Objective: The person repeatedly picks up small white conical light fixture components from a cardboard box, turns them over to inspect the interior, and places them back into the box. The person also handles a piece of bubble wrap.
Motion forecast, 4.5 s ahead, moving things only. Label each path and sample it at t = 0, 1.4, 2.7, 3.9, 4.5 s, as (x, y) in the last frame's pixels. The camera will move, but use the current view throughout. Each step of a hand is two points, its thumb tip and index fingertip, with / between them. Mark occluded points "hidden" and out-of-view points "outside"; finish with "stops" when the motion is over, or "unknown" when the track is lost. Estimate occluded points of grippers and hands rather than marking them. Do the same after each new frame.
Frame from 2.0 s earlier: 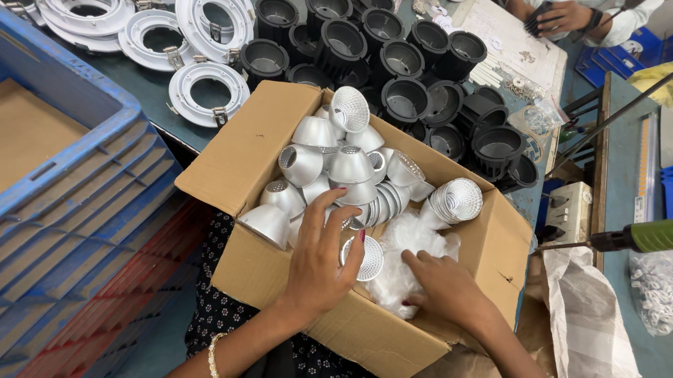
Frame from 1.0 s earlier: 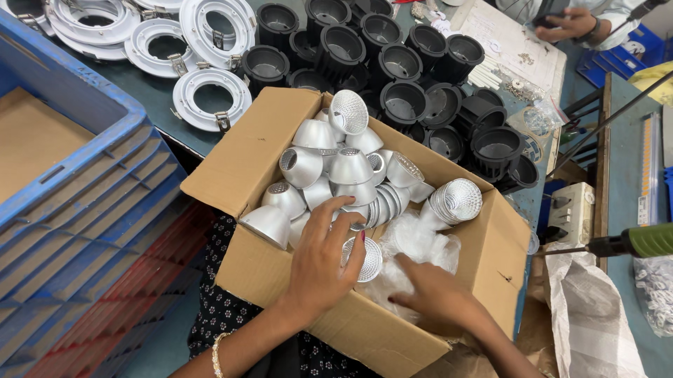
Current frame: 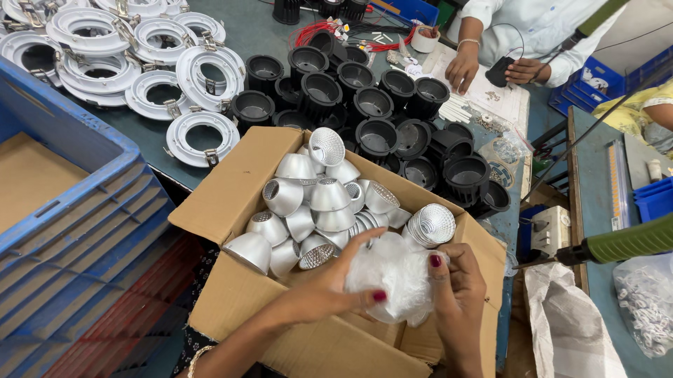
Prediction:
clear plastic bag: (391, 277) (377, 275) (378, 277) (364, 278) (365, 281)
left hand: (380, 300)/(383, 236) (378, 280)/(376, 272) (375, 281)/(371, 272) (370, 276)/(375, 263) (374, 262)/(369, 249)
right hand: (437, 259)/(433, 260) (404, 286)/(413, 279) (388, 292)/(385, 284) (389, 288)/(387, 276) (393, 283)/(392, 277)

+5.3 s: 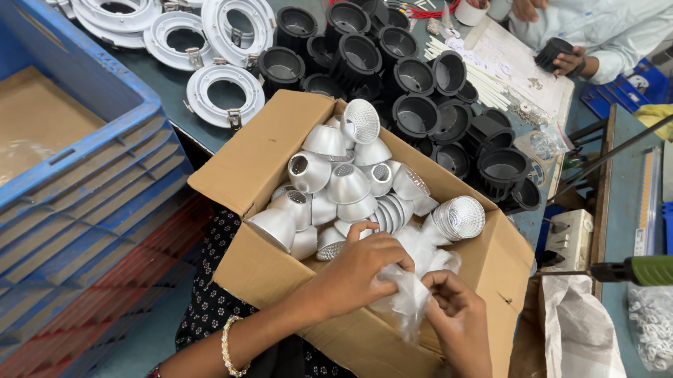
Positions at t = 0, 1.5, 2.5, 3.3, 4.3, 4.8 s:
clear plastic bag: (405, 289) (417, 268) (445, 253) (396, 233) (388, 234) (395, 239)
left hand: (396, 289)/(403, 274) (390, 261)/(399, 248) (396, 233)/(391, 203) (402, 234)/(418, 230) (398, 242)/(418, 239) (393, 232)/(420, 235)
right hand: (422, 295)/(419, 287) outside/(623, 365) (479, 285)/(483, 258) (453, 254)/(456, 243) (446, 254)/(457, 221) (452, 252)/(454, 248)

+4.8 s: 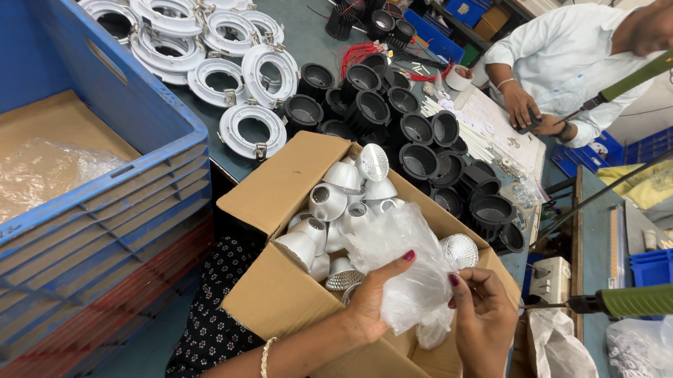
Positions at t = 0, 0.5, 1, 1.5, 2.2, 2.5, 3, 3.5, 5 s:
clear plastic bag: (405, 265) (441, 255) (434, 253) (415, 252) (419, 250) (431, 252) (436, 254) (455, 250) (440, 286)
left hand: (406, 257)/(427, 262) (395, 240)/(426, 238) (390, 237)/(425, 236) (384, 239)/(418, 240) (381, 242)/(413, 246) (385, 239)/(422, 243) (384, 240)/(417, 242) (388, 242)/(413, 247) (390, 243)/(405, 256)
right hand: (454, 279)/(456, 276) (499, 274)/(503, 273) (486, 266)/(489, 263) (448, 280)/(438, 270) (443, 286)/(444, 277) (470, 275)/(475, 267) (485, 258)/(492, 251) (506, 252)/(517, 249) (445, 296)/(446, 269)

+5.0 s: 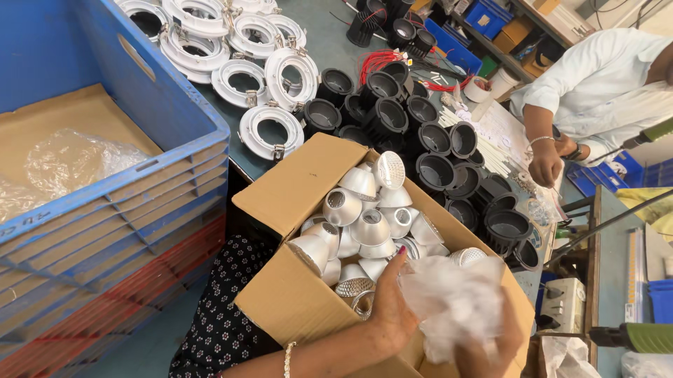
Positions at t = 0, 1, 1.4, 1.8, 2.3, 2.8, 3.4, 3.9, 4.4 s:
clear plastic bag: (454, 299) (505, 331) (504, 339) (498, 339) (492, 344) (508, 347) outside (452, 351) (465, 370)
crumpled clear plastic wrap: hidden (499, 283) (499, 283) (485, 301) (482, 302) (475, 298) (477, 313) (466, 298) (447, 301)
stack of clear lenses: hidden (352, 268) (370, 291) (397, 317) (394, 346) stops
left hand: (405, 252)/(419, 267) (368, 239)/(388, 239) (413, 264)/(418, 259) (450, 325)/(436, 295) (467, 336)/(452, 324) (466, 334)/(462, 319) (444, 305)/(438, 312) (434, 298)/(422, 304) (444, 300)/(426, 283)
right hand: (459, 311)/(461, 283) (496, 300)/(504, 284) (518, 336)/(517, 321) (521, 341)/(513, 327) (508, 344)/(510, 327) (544, 352)/(538, 339) (581, 377)/(585, 368) (449, 356)/(451, 321) (462, 356)/(462, 340)

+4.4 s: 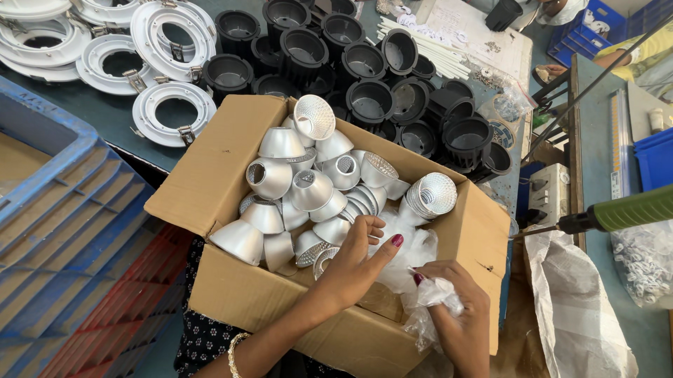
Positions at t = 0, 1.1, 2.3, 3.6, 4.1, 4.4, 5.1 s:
clear plastic bag: (431, 307) (435, 265) hidden hidden hidden hidden hidden
silver conical reflector: (332, 230) (332, 230) (332, 230) (341, 242) (373, 262) (382, 261) (359, 280)
clear round lens: hidden hidden hidden (382, 286) (408, 296) (398, 279) (380, 291)
left hand: (395, 244)/(381, 227) (400, 279)/(409, 247) (331, 255)/(323, 252) (350, 265)/(352, 266) (358, 254)/(348, 243) (363, 264)/(359, 254) (359, 303)/(378, 252)
right hand: (426, 294)/(424, 278) (458, 290)/(447, 263) (550, 360)/(566, 363) (370, 309)/(378, 262) (402, 322)/(416, 255) (389, 300)/(415, 242) (365, 326)/(393, 254)

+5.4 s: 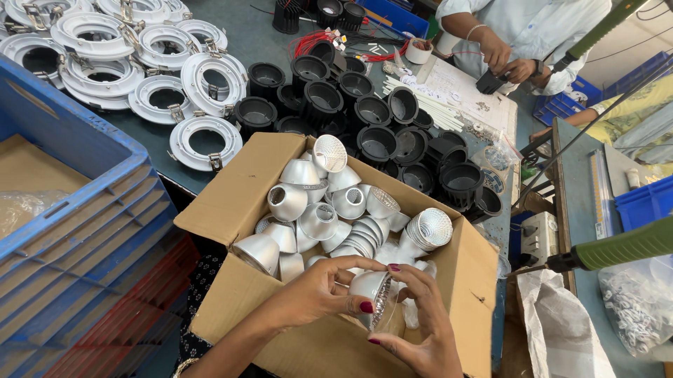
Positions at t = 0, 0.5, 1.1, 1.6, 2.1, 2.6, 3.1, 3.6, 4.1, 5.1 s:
silver conical reflector: (370, 295) (372, 298) (372, 279) (374, 282) (329, 211) (334, 214) (358, 214) stops
silver conical reflector: hidden hidden hidden (347, 259) (347, 259) (347, 259) (351, 252) (368, 279) (380, 274) (390, 286)
clear round lens: (384, 301) (384, 301) (380, 278) (383, 280) (333, 210) (345, 213) (357, 215) stops
clear round lens: hidden hidden hidden hidden hidden hidden (384, 303) (394, 302) (408, 295) (405, 287)
left hand: (370, 307)/(386, 271) (368, 300)/(380, 267) (365, 265)/(377, 258) (382, 283)/(372, 259) (338, 239)/(334, 187) (324, 205)/(347, 192) (352, 281)/(354, 277) (363, 268)/(363, 252) (371, 271)/(378, 253) (382, 304)/(397, 261)
right hand: (368, 339)/(394, 272) (368, 339)/(393, 270) (356, 302)/(379, 263) (367, 312)/(382, 271) (385, 291)/(398, 263) (401, 291)/(404, 269) (388, 321)/(397, 300) (404, 302)/(408, 298) (424, 274)/(416, 260) (391, 318)/(413, 258)

